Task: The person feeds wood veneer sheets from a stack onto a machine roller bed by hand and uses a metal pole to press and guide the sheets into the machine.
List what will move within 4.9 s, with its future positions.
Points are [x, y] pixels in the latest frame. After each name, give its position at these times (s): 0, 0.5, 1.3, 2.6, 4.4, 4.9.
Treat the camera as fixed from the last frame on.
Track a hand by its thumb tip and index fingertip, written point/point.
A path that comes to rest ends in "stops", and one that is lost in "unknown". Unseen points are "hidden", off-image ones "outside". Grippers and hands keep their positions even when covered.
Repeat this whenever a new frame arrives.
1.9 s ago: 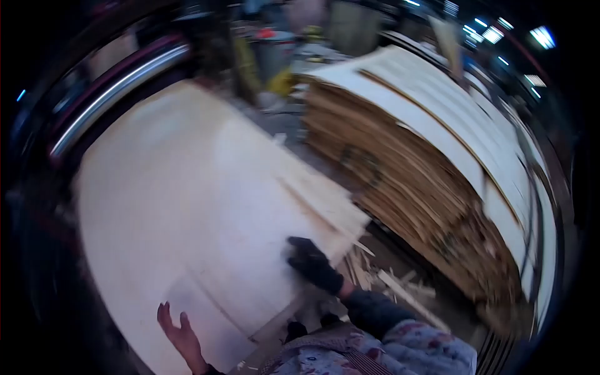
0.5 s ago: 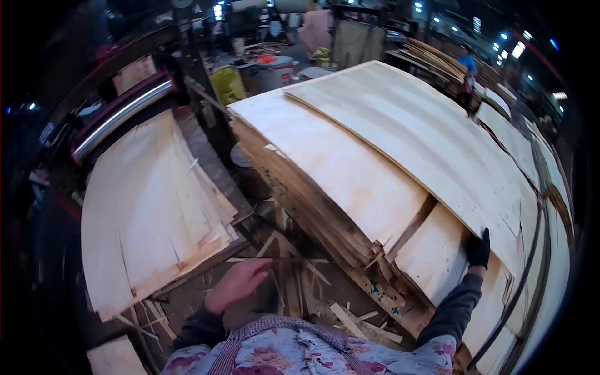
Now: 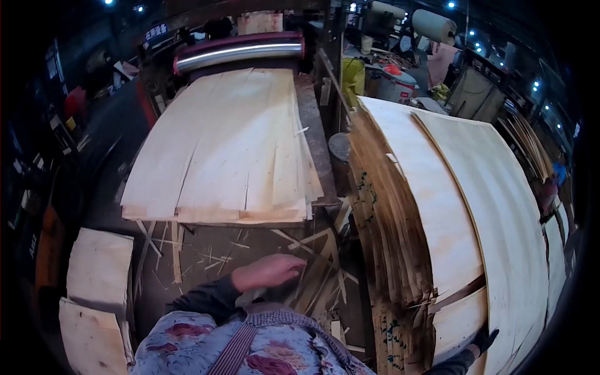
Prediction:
bundle of pale veneer sheets: [497, 211] [491, 219] [464, 272] [336, 290] [246, 227] [155, 130]
left hand: [297, 274]/[304, 263] [298, 261]/[308, 254] [394, 273]/[397, 277] [250, 252]/[261, 249] [180, 148]/[200, 154] [127, 117]/[136, 118]
right hand: [489, 327]/[496, 328] [466, 302]/[476, 298] [399, 374]/[404, 362] outside outside [192, 258]/[208, 243]

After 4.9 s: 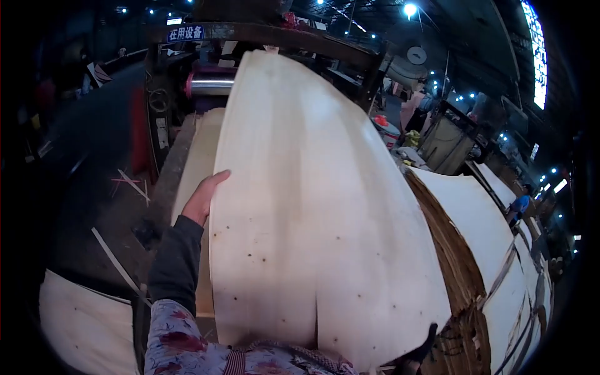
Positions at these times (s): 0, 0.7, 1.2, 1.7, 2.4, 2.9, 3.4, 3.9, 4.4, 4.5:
bundle of pale veneer sheets: [314, 211] [269, 188] [282, 188] [290, 192] [297, 198] [299, 200] [285, 210] hidden hidden hidden
veneer sheet with broad brown streaks: hidden hidden hidden hidden hidden hidden hidden [317, 184] [324, 174] [326, 175]
left hand: [229, 170]/[241, 174] [183, 180]/[186, 187] [180, 187]/[178, 188] [183, 260]/[171, 252] [183, 263]/[173, 261] [171, 255]/[170, 247] [172, 278]/[169, 264] [174, 259]/[174, 245] [194, 276]/[183, 264] [201, 278]/[190, 265]
right hand: [436, 326]/[423, 315] [375, 274]/[369, 270] [364, 275]/[357, 274] [335, 294]/[328, 295] [341, 295]/[333, 299] [327, 301]/[321, 297] [327, 300]/[319, 306] [336, 270]/[330, 278] [299, 238]/[291, 242] [299, 238]/[290, 244]

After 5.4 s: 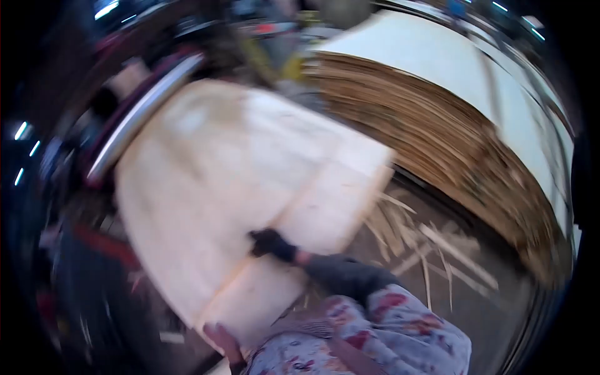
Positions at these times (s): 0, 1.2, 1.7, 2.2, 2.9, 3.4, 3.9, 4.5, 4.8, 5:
veneer sheet with broad brown streaks: [220, 169] [150, 216] [155, 162] [131, 149] hidden hidden hidden hidden hidden hidden
veneer sheet with split edge: [305, 244] [305, 244] [305, 244] [187, 217] [148, 245] [155, 167] [126, 164] hidden hidden hidden
veneer sheet with large knots: hidden hidden hidden hidden hidden [230, 251] [198, 221] [167, 255] [164, 236] [159, 232]
left hand: [219, 326]/[205, 325] [213, 329]/[201, 329] [200, 333]/[198, 329] [183, 342]/[172, 330] [173, 347]/[167, 339] [207, 319]/[195, 317] [201, 327]/[194, 321] [155, 337]/[142, 325] [150, 326]/[139, 317] [144, 324]/[133, 314]
right hand: [253, 246]/[247, 242] [257, 219]/[257, 226] [212, 177]/[213, 185] [243, 261]/[235, 265] [311, 272]/[313, 278] [197, 194]/[196, 199] [254, 282]/[246, 285] [296, 285]/[291, 293] [300, 282]/[298, 286] [299, 277]/[296, 280]

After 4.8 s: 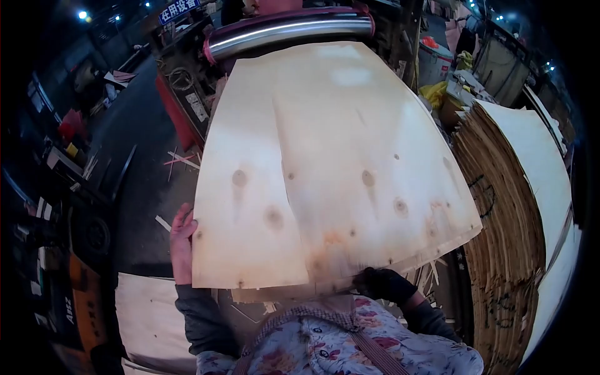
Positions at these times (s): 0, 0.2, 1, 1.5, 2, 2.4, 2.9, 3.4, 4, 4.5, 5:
veneer sheet with large knots: [323, 159] [326, 153] [300, 62] [300, 62] hidden hidden hidden hidden hidden hidden hidden
veneer sheet with orange stains: hidden hidden [328, 172] [316, 176] [339, 144] [334, 88] [310, 51] [310, 51] hidden hidden hidden
pale veneer sheet with central crack: hidden hidden hidden hidden hidden [338, 216] [339, 162] [318, 168] [330, 165] [339, 183] [319, 173]
left hand: [195, 223]/[189, 205] [193, 218]/[187, 200] [240, 248]/[228, 238] [198, 237]/[201, 214] [209, 223]/[208, 210] [248, 251]/[230, 238] [238, 251]/[231, 236] [191, 236]/[193, 213] [206, 238]/[206, 219] [221, 221]/[226, 206] [205, 239]/[210, 220]
right hand: [367, 277]/[360, 279] [370, 272]/[363, 273] [333, 174]/[323, 173] [375, 281]/[366, 286] [376, 240]/[372, 249] [343, 152]/[340, 155] [333, 213]/[323, 211] [376, 279]/[362, 285] [389, 276]/[391, 276] [384, 262]/[377, 261] [410, 237]/[404, 254]

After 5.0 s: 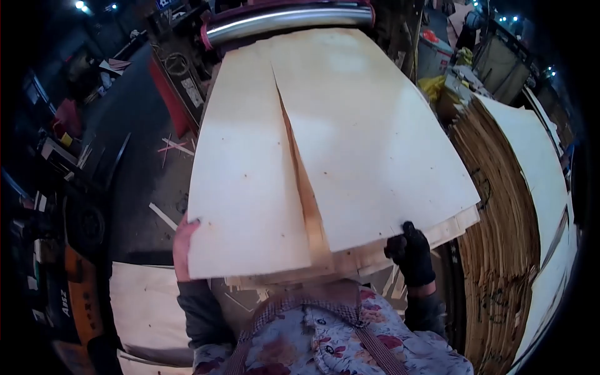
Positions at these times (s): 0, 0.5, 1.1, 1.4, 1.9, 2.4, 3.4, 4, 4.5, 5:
pale veneer sheet with central crack: [323, 145] [318, 60] [298, 32] [298, 32] hidden hidden hidden hidden hidden hidden
veneer sheet with many small knots: hidden [331, 180] [329, 137] [325, 134] [337, 124] [323, 71] hidden hidden hidden hidden
wavy veneer sheet: hidden hidden hidden hidden hidden [337, 184] [340, 137] [355, 66] [313, 31] [313, 31]
smooth pale veneer sheet: hidden hidden hidden hidden hidden hidden hidden [337, 198] [339, 154] [328, 154]
left hand: [199, 223]/[204, 204] [205, 166]/[216, 164] [227, 195]/[224, 184] [211, 183]/[213, 168] [213, 184]/[214, 173] [244, 214]/[228, 204] [216, 186]/[220, 169] [253, 216]/[236, 203] [238, 215]/[230, 202] [214, 204]/[211, 178]
right hand: [409, 224]/[403, 242] [332, 120]/[333, 116] [360, 218]/[347, 216] [374, 246]/[361, 252] [373, 213]/[367, 223] [338, 142]/[331, 143] [374, 253]/[373, 249] [347, 128]/[345, 131] [353, 238]/[340, 236] [386, 257]/[379, 263]

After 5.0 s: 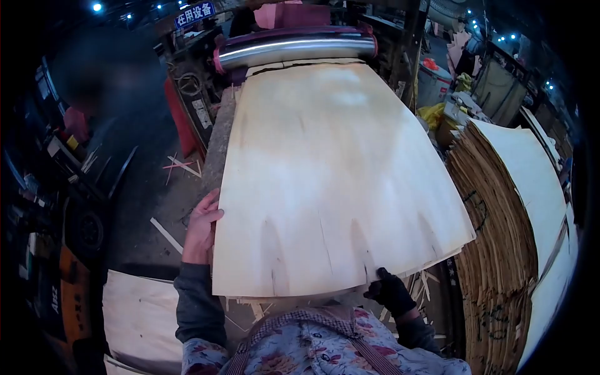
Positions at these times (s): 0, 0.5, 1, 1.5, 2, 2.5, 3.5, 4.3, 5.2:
smooth pale veneer sheet: [328, 169] [350, 127] [330, 76] [330, 76] hidden hidden hidden hidden hidden
veneer sheet with long grain marks: hidden [333, 255] [333, 255] [330, 179] [326, 174] [334, 158] [329, 149] [338, 151] [381, 170]
left hand: [223, 215]/[222, 191] [237, 232]/[228, 226] [251, 246]/[233, 233] [229, 245]/[224, 238] [249, 249]/[240, 238] [253, 241]/[243, 228] [259, 244]/[247, 232] unknown
right hand: [381, 271]/[375, 277] [358, 204]/[351, 207] [337, 178]/[331, 179] [355, 276]/[343, 279] [384, 270]/[377, 281] [367, 266]/[361, 263] [364, 253]/[361, 262] [362, 258]/[360, 266] [431, 323]/[433, 322]

